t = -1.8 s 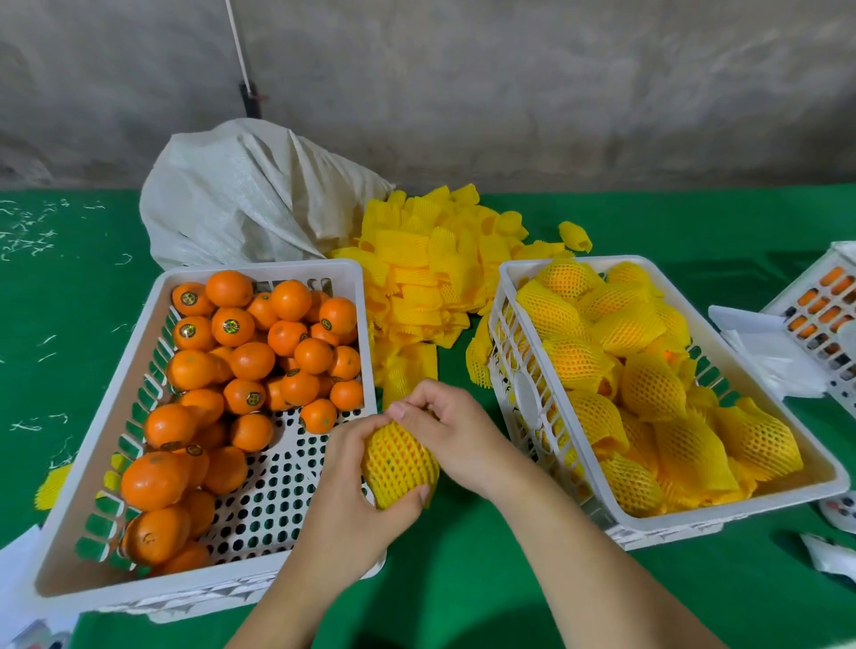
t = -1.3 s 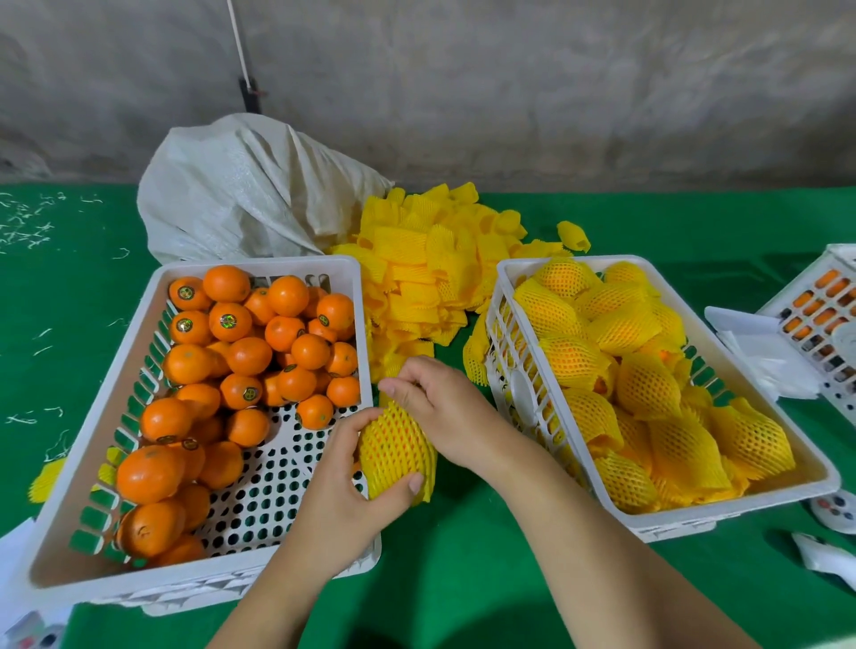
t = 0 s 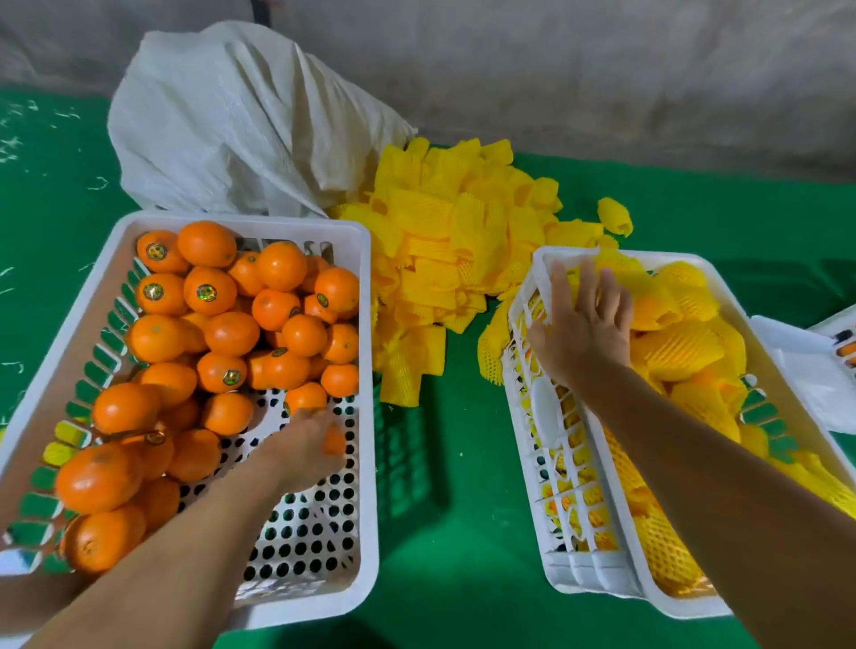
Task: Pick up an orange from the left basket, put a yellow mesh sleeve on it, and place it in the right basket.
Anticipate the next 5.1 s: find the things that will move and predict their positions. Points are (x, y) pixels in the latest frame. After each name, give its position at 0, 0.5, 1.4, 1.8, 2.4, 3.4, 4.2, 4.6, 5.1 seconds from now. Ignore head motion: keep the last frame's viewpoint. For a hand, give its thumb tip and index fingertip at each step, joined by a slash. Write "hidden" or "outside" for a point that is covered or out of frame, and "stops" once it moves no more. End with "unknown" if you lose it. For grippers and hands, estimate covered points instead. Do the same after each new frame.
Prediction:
orange: (330, 439) (269, 367) hidden hidden hidden outside outside outside (394, 624)
yellow mesh sleeve: (400, 377) (400, 377) (362, 410) (378, 415) (326, 430) (318, 454) (351, 493) (358, 488) (391, 504)
left hand: (343, 457)/(340, 425) (356, 405)/(319, 369) (382, 494)/(396, 436) (358, 488)/(330, 427) (340, 475)/(323, 420) (330, 467)/(340, 418) (379, 503)/(350, 420) (361, 513)/(332, 459) (386, 492)/(400, 452)
right hand: (537, 322)/(559, 270) (400, 428)/(397, 400) (379, 435)/(378, 428) (385, 425)/(396, 408) (334, 448)/(339, 402) (337, 480)/(357, 426) (376, 406)/(369, 396) (340, 421)/(362, 392) (392, 421)/(398, 409)

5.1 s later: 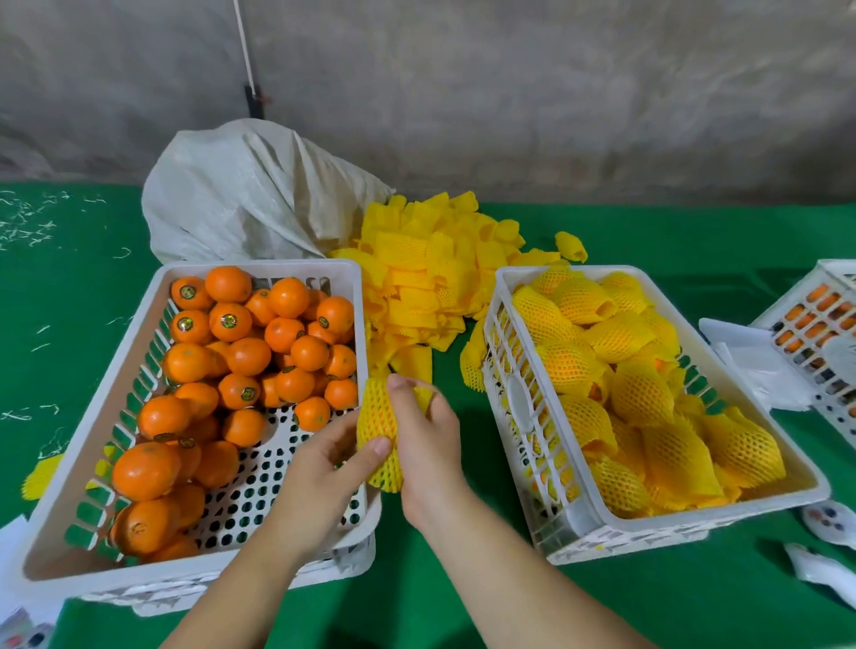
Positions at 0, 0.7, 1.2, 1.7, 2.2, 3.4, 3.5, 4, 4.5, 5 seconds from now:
orange: (387, 435) (418, 413) (693, 346) (690, 369) (687, 389) stops
yellow mesh sleeve: (387, 428) (418, 407) (690, 338) (689, 365) (687, 389) stops
orange: (310, 353) (310, 353) (310, 353) (310, 353) (310, 353) (303, 365) (297, 348) (357, 429) (352, 428) (328, 433)
yellow mesh sleeve: (412, 363) (412, 363) (412, 363) (412, 363) (412, 363) (397, 349) (393, 366) (362, 371) (385, 384) (351, 395)
left hand: (384, 439)/(393, 410) (365, 429)/(375, 405) (344, 421)/(351, 411) (340, 420)/(351, 410) (353, 425)/(357, 406) (319, 379)/(285, 363) (317, 352)/(284, 336) (367, 436)/(365, 407) (364, 428)/(358, 407) (354, 417)/(344, 401)
right hand: (384, 378)/(389, 376) (396, 389)/(427, 361) (674, 339)/(692, 339) (640, 336)/(669, 324) (461, 428)/(458, 383) (417, 382)/(415, 377) (416, 385)/(421, 369) (381, 406)/(379, 414) (390, 415)/(386, 412) (375, 418)/(370, 412)

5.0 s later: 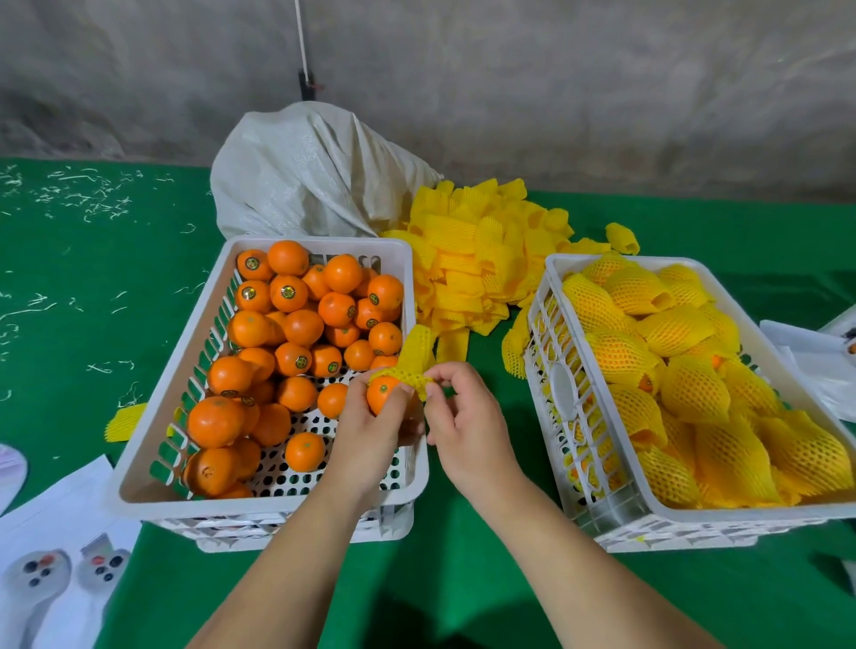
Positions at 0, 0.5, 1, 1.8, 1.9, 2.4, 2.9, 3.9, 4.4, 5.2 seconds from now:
orange: (387, 395) (398, 393) (401, 389) (378, 381) (391, 381) (378, 383) (390, 379) (684, 395) (675, 415) (688, 432)
yellow mesh sleeve: (413, 359) (410, 354) (396, 360) (389, 363) (394, 367) (380, 383) (391, 381) (684, 391) (672, 412) (688, 429)
orange: (305, 451) (305, 451) (305, 451) (305, 451) (305, 451) (305, 451) (305, 451) (305, 451) (328, 425) (361, 387)
left hand: (407, 384)/(397, 370) (421, 393)/(398, 373) (406, 387)/(389, 360) (396, 391)/(377, 367) (408, 408)/(384, 373) (387, 407)/(353, 385) (403, 392)/(369, 364) (358, 404)/(344, 380) unknown
right hand: (429, 385)/(424, 379) (429, 382)/(426, 371) (443, 387)/(429, 346) (409, 406)/(414, 394) (418, 410)/(424, 387) (405, 434)/(408, 418) (418, 417)/(418, 396) (630, 407)/(689, 380) (645, 415)/(675, 417) (487, 398)/(478, 361)

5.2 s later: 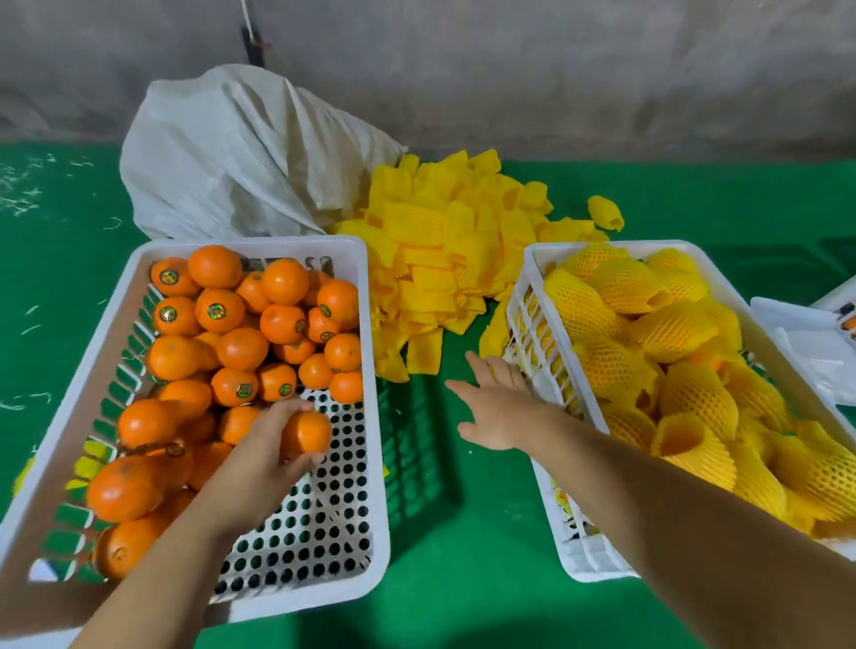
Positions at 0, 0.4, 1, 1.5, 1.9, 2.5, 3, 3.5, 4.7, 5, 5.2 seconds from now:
orange: (306, 434) (334, 375) (334, 371) (361, 453) (367, 451) (360, 452) (324, 460) (332, 448) (326, 453) (344, 458) (335, 454)
yellow mesh sleeve: (424, 352) (424, 352) (426, 430) (365, 386) (375, 388) (385, 397) (355, 399) (357, 389) (334, 418) (346, 418) (346, 416)
left hand: (323, 456)/(316, 406) (342, 378)/(318, 348) (352, 378)/(317, 340) (345, 469)/(360, 426) (349, 468)/(366, 435) (352, 461)/(360, 425) (327, 437)/(337, 427) (347, 457)/(342, 416) (342, 466)/(329, 414) (360, 472)/(332, 415) (351, 455)/(324, 410)
right hand: (462, 420)/(451, 374) (436, 396)/(430, 372) (431, 444)/(429, 437) (375, 430)/(365, 424) (396, 424)/(387, 416) (411, 405)/(403, 411) (381, 447)/(373, 447) (369, 440)/(365, 420) (350, 447)/(358, 396) (388, 430)/(381, 416) (382, 439)/(380, 427)

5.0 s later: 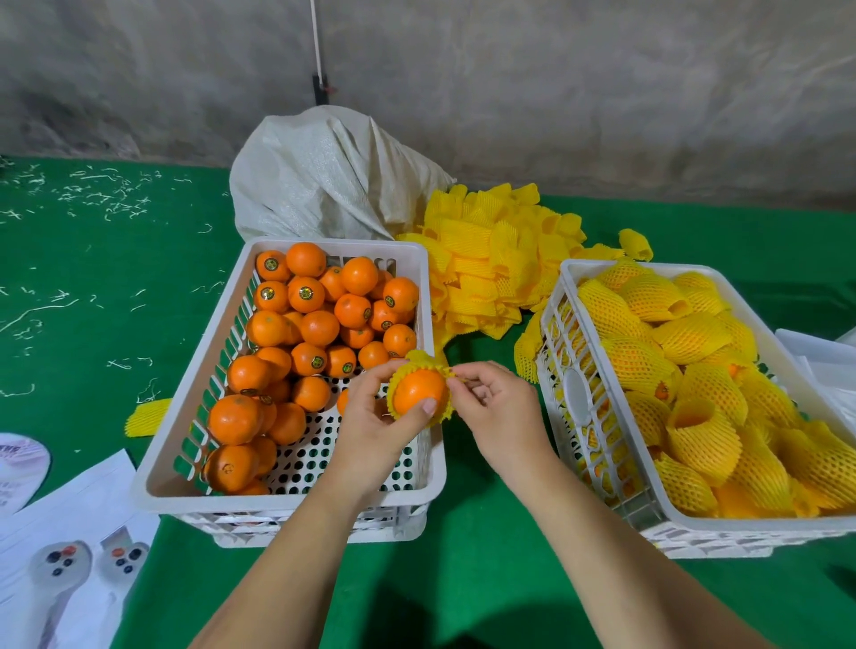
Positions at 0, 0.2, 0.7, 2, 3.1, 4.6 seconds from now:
orange: (420, 392) (413, 389) (395, 380) (402, 369) (371, 356) (778, 379)
yellow mesh sleeve: (420, 367) (419, 366) (397, 363) (402, 367) (371, 359) (776, 372)
left hand: (435, 398)/(412, 360) (427, 389)/(402, 361) (416, 388)/(389, 352) (415, 397)/(391, 358) (381, 373)/(366, 345) (415, 402)/(418, 382)
right hand: (451, 380)/(446, 369) (448, 383)/(447, 374) (428, 389)/(420, 366) (420, 402)/(413, 377) (412, 370)/(426, 347) (758, 361)/(767, 374)

